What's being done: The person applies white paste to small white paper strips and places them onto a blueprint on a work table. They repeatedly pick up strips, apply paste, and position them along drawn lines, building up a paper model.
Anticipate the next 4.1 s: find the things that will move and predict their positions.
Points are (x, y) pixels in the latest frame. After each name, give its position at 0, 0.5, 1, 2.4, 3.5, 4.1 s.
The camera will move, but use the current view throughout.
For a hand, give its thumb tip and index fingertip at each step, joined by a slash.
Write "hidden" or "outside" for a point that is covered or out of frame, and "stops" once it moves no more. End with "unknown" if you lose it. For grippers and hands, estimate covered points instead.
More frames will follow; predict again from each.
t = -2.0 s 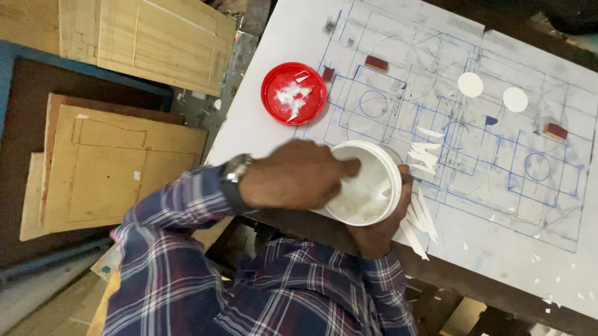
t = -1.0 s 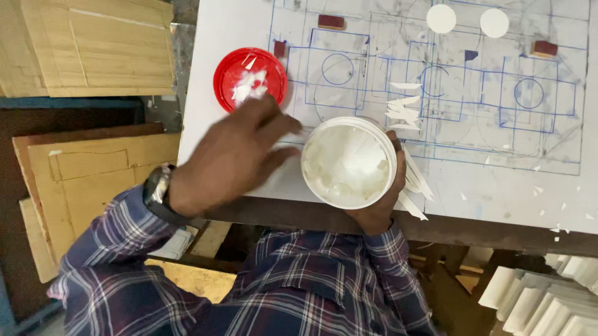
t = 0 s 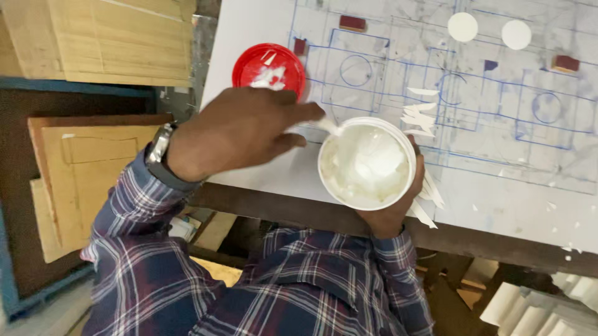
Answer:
white paste jar: (368, 163) (365, 166) (359, 172) (384, 161) (398, 163) (416, 165)
left hand: (283, 141)/(312, 114) (275, 124)/(269, 85) (275, 122)/(268, 122) (337, 185)/(353, 137) (339, 218)/(343, 202) (351, 191)/(383, 203)
right hand: (339, 191)/(422, 154) (339, 190)/(421, 157) (333, 202)/(408, 161) (343, 186)/(430, 150) (360, 181)/(415, 184) (374, 181)/(444, 188)

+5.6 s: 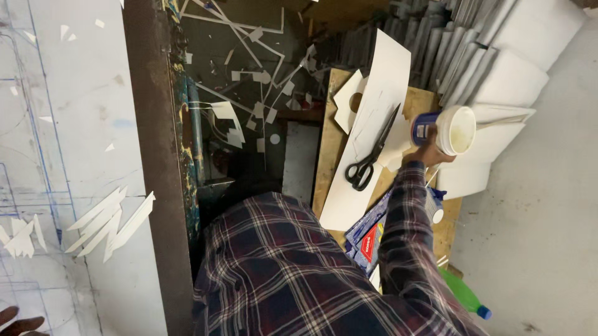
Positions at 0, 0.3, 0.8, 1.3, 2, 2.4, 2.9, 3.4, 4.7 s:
white paste jar: (445, 130) (466, 163) (409, 199) hidden hidden hidden hidden hidden hidden
white paper strip: hidden hidden (128, 251) (130, 268) (112, 311) (79, 296) (70, 291) (76, 271) (133, 314)
left hand: (63, 298)/(36, 285) (69, 270)/(35, 253) (113, 272)/(75, 257) (107, 282)/(70, 263) outside outside outside outside outside
right hand: (431, 125)/(457, 138) (386, 115)/(404, 122) (363, 116)/(374, 111) (151, 253)/(131, 246) (108, 299)/(101, 297) (112, 284)/(108, 283) (80, 268)/(60, 275) (75, 252)/(76, 252) (131, 281)/(119, 290)

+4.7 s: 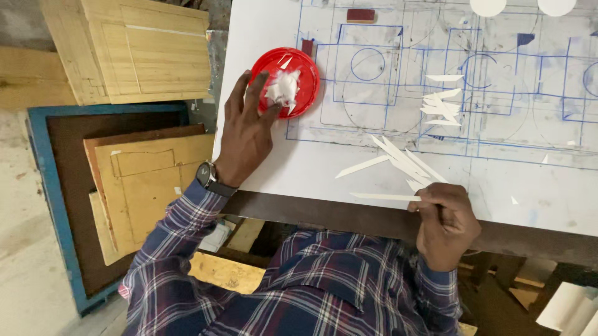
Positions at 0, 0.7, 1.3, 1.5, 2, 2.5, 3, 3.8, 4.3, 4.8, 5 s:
white paper strip: (385, 197) (397, 236) (477, 222) (492, 228) (454, 218) (468, 208) (436, 104) (501, 93) outside outside outside
left hand: (263, 119)/(277, 104) (415, 227)/(437, 216) (435, 230)/(440, 224) (452, 221)/(449, 207) (444, 218)/(459, 214) (450, 222)/(474, 191) (411, 134)/(423, 87) (473, 116)/(491, 69) (583, 60)/outside (582, 61)/outside (585, 61)/outside
right hand: (424, 200)/(427, 197) (422, 217)/(433, 214) (465, 212)/(480, 204) (452, 221)/(463, 216) (471, 204)/(473, 205) (457, 200)/(467, 197) (423, 264)/(434, 243) (523, 219)/(543, 224) outside outside outside

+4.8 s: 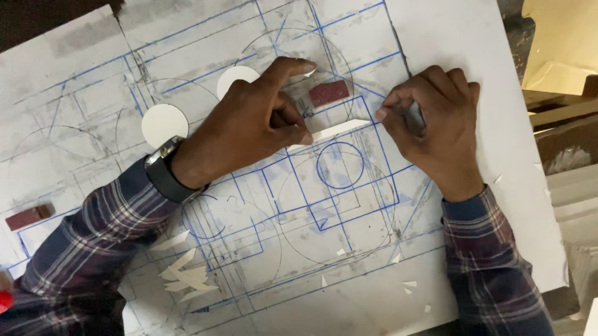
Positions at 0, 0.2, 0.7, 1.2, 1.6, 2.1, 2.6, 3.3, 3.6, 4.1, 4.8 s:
white paper strip: (332, 133) (332, 129) (332, 127) (327, 128) (325, 129) (322, 128) (328, 127) (336, 121) (330, 122) (317, 168) (317, 168)
left hand: (308, 139)/(310, 70) (311, 137)/(314, 70) (310, 134)/(313, 71) (310, 136)/(310, 52) (308, 139)/(306, 62) (306, 139)/(306, 64) (303, 142)/(308, 63) (323, 131)/(313, 55) (322, 136)/(314, 46) (285, 150)/(279, 83) outside
right hand: (381, 113)/(394, 113) (378, 114)/(392, 113) (370, 117)/(390, 120) (367, 119)/(385, 118) (367, 122)/(386, 118) (370, 122)/(386, 117) (369, 115)/(390, 115) (369, 114)/(390, 116) (366, 112)/(387, 113) (402, 101)/(417, 101) outside/(245, 334)

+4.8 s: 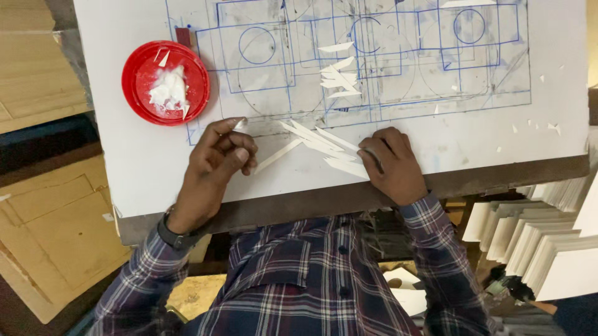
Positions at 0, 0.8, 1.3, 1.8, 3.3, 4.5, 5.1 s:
white paper strip: (338, 141) (353, 165) (332, 199) (360, 187) (404, 173) (486, 10) (478, 13)
left hand: (245, 151)/(244, 120) (271, 162)/(278, 130) (353, 196)/(371, 183) (352, 206)/(363, 198) (398, 203)/(403, 197) (466, 11)/outside (467, 10)/outside
right hand: (363, 154)/(365, 145) (381, 164)/(380, 159) (369, 171)/(378, 166) (385, 166)/(401, 162) (413, 165)/(413, 167) (495, 42)/(510, 13) (478, 43)/(491, 14)

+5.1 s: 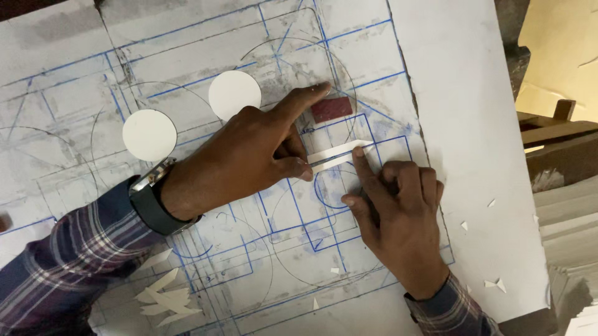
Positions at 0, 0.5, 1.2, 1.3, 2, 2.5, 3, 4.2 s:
white paper strip: (335, 162) (326, 164) (319, 164) (317, 163) (326, 164) (323, 163) (326, 162) outside
left hand: (310, 172)/(325, 89) (313, 166)/(319, 100) (310, 180)/(317, 81) (312, 182)/(317, 82) (314, 179)/(323, 81) (319, 175)/(319, 75) (318, 177)/(321, 82) outside
right hand: (343, 198)/(356, 156) (347, 196)/(357, 156) (343, 199)/(356, 158) (344, 199)/(356, 159) (348, 202)/(361, 160) (348, 198)/(360, 157) (349, 195)/(367, 152) outside

